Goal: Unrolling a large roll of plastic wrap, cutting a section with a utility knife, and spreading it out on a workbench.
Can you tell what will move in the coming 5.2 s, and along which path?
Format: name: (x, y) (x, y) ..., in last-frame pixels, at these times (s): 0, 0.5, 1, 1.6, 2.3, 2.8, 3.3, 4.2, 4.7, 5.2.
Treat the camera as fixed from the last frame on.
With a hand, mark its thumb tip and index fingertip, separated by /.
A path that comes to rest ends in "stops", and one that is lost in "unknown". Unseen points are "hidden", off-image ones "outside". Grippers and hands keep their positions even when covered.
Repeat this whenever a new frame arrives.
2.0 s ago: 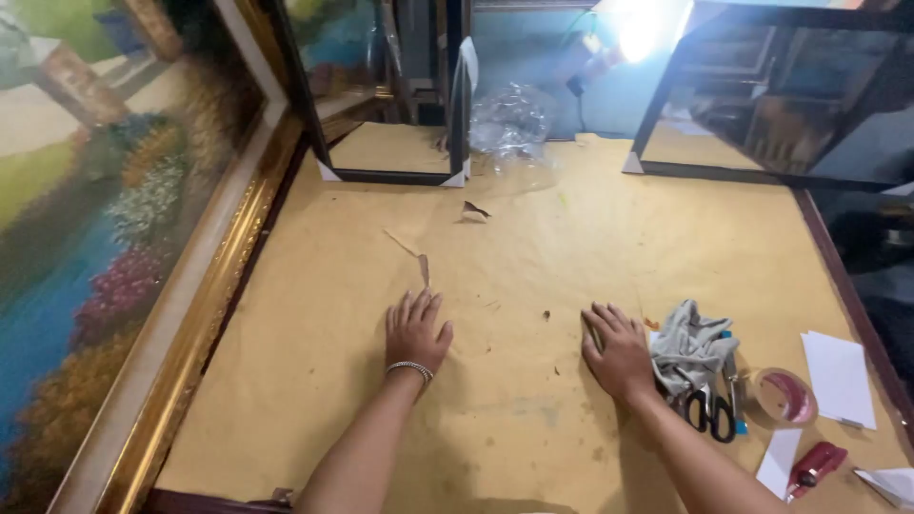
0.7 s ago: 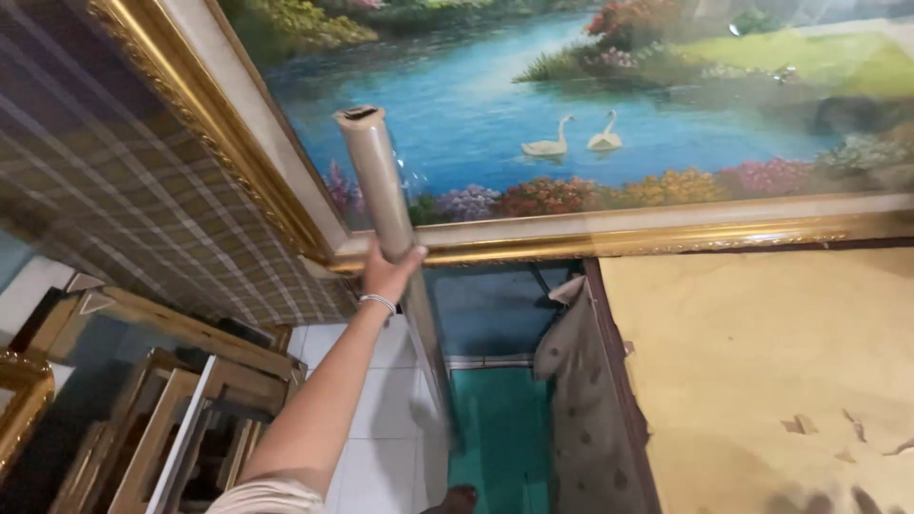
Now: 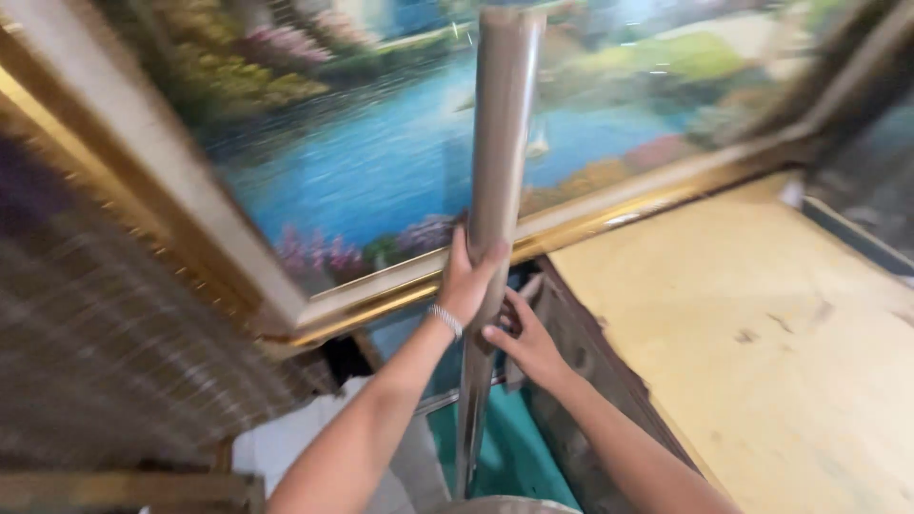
long roll of clear plastic wrap: (490, 264) (757, 242) (871, 351) (851, 510) outside outside outside outside outside outside
left hand: (518, 227)/(465, 207) (767, 293)/(733, 259) (827, 445)/(800, 372) outside/(846, 510) outside outside/(904, 501) outside outside outside outside
right hand: (474, 325)/(494, 282) (844, 194)/(849, 188) outside outside outside outside outside outside outside outside

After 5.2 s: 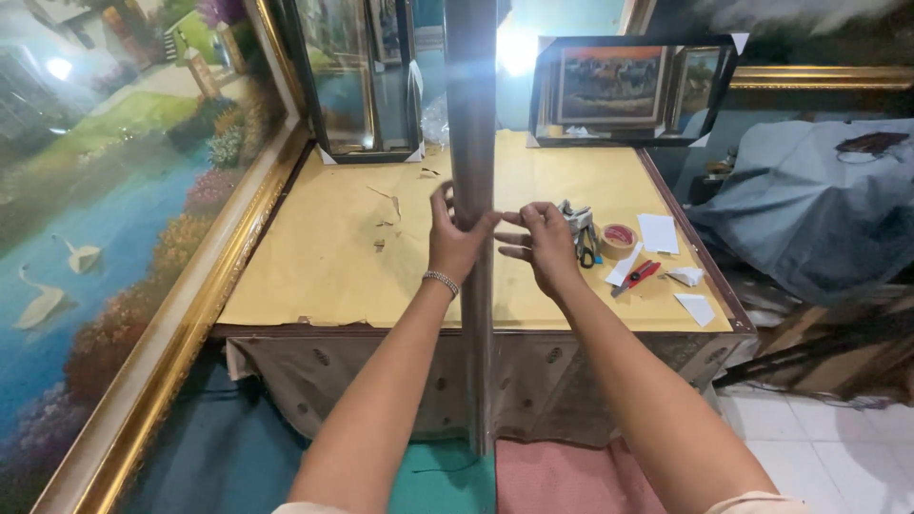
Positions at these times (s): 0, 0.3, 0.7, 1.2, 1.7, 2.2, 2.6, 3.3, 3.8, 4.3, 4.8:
long roll of clear plastic wrap: (474, 207) (474, 219) (454, 182) (443, 71) (428, 41) (409, 19) (405, 16) (405, 49) (409, 49) (407, 15) (403, 11)
left hand: (505, 210)/(454, 181) (498, 257)/(466, 227) (470, 179)/(429, 145) outside outside outside (439, 30)/outside (437, 65)/outside (453, 73)/(365, 31) (450, 12)/outside outside
right hand: (528, 206)/(524, 211) (545, 182)/(543, 183) (485, 240)/(484, 235) (484, 65)/(493, 62) (486, 26)/(474, 23) (451, 29)/outside (441, 48)/(458, 23) (476, 145)/(478, 135) (470, 80)/(489, 74) (486, 40)/(502, 30) outside

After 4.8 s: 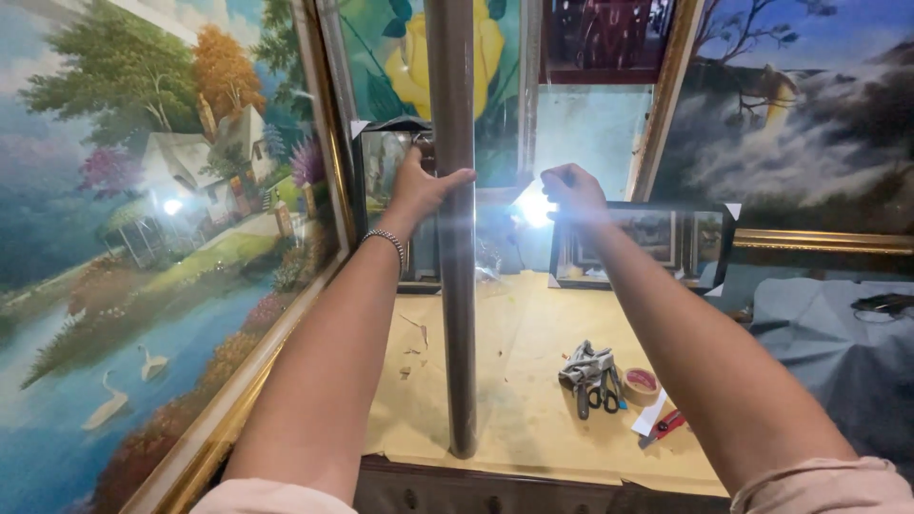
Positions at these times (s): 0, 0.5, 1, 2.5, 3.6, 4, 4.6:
long roll of clear plastic wrap: (454, 193) (463, 188) (441, 241) (445, 251) (444, 264) (440, 244) (442, 220)
left hand: (476, 175)/(437, 150) (500, 140)/(436, 125) (464, 135)/(410, 119) (479, 235)/(403, 189) (480, 242)/(402, 188) (468, 249)/(403, 197) (469, 221)/(435, 201)
right hand: (542, 178)/(548, 178) (560, 127)/(557, 131) (529, 157)/(532, 157) (497, 320)/(513, 285) (519, 425)/(515, 425) (468, 334)/(494, 292) (530, 194)/(531, 188)

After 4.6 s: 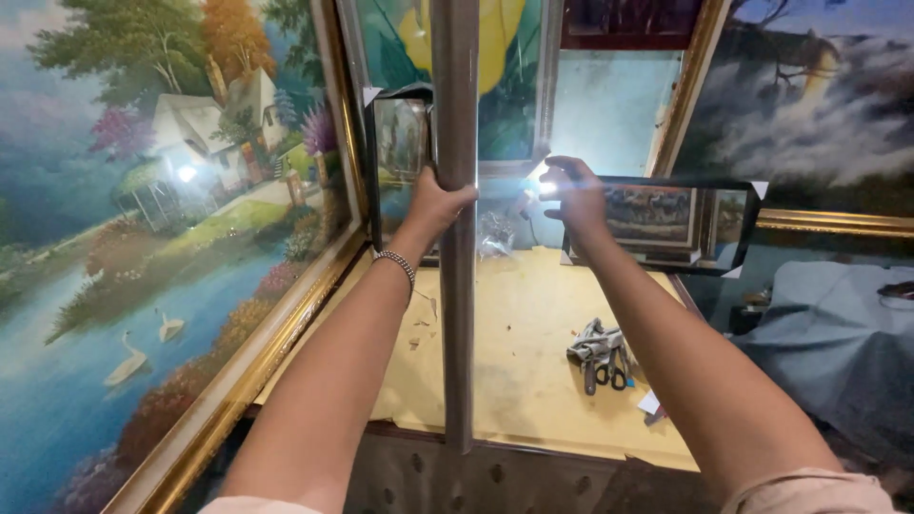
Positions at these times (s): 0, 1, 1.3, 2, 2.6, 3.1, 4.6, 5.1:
long roll of clear plastic wrap: (457, 193) (432, 259) (441, 285) (453, 354) (464, 411) (452, 411) (415, 420) (411, 410)
left hand: (484, 194)/(450, 173) (456, 261)/(437, 244) (481, 305)/(445, 284) (493, 394)/(460, 368) (493, 444)/(456, 398) (469, 434)/(428, 397) (443, 439)/(412, 405) (437, 427)/(404, 399)
right hand: (549, 167)/(550, 161) (570, 233)/(571, 231) (549, 292)/(561, 280) (531, 406)/(524, 390) (556, 414)/(557, 413) (575, 434)/(576, 422) (519, 410)/(530, 397) (487, 452)/(489, 421)

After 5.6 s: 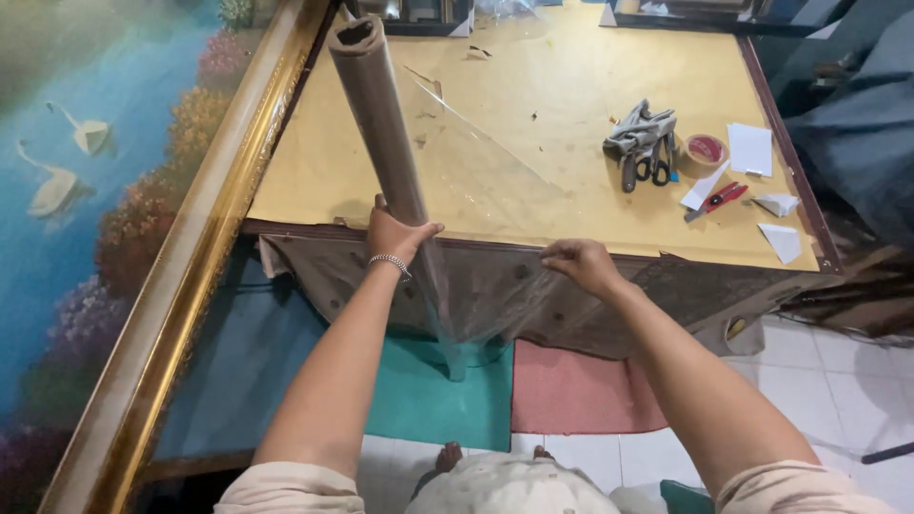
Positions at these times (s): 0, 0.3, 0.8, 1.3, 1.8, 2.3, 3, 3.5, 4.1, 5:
long roll of clear plastic wrap: (407, 207) (405, 202) (423, 211) (436, 224) (429, 236) (423, 235) (401, 226) (393, 224) (394, 225) (437, 216)
left hand: (441, 231)/(398, 204) (445, 214)/(389, 209) (459, 238)/(408, 206) (458, 264)/(432, 221) (455, 280)/(415, 223) (442, 269)/(419, 229) (434, 240)/(388, 208) (429, 226)/(387, 203) (426, 228)/(381, 194) (456, 250)/(430, 211)
right hand: (545, 264)/(542, 253) (545, 269)/(546, 260) (542, 297)/(544, 282) (596, 284)/(595, 274) (612, 281)/(613, 268) (639, 260)/(648, 254) (655, 220)/(675, 197) (660, 201)/(659, 176) (685, 177)/(689, 142) (729, 226)/(738, 192)

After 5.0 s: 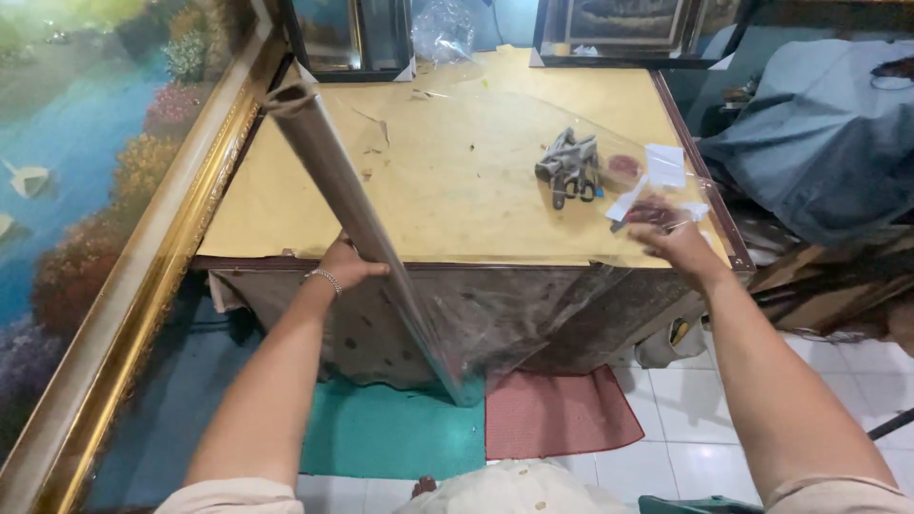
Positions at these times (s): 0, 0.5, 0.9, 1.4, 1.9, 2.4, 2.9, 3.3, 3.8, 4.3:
long roll of clear plastic wrap: (368, 243) (398, 227) (380, 232) (377, 234) (374, 241) (334, 235) (332, 235) (308, 232) (317, 231) (346, 241)
left hand: (388, 273)/(364, 239) (419, 265)/(390, 222) (404, 270)/(380, 240) (410, 270)/(377, 246) (410, 270)/(366, 238) (363, 268)/(329, 230) (359, 255)/(327, 229) (334, 246)/(289, 210) (340, 245)/(305, 225) (372, 277)/(353, 255)
right hand: (624, 232)/(632, 202) (630, 273)/(632, 271) (678, 278)/(677, 274) (693, 268)/(691, 261) (681, 268)/(687, 252) (671, 251)/(672, 237) (657, 218)/(659, 195) (664, 240)/(660, 213) (688, 225)/(683, 222) (706, 257)/(706, 259)

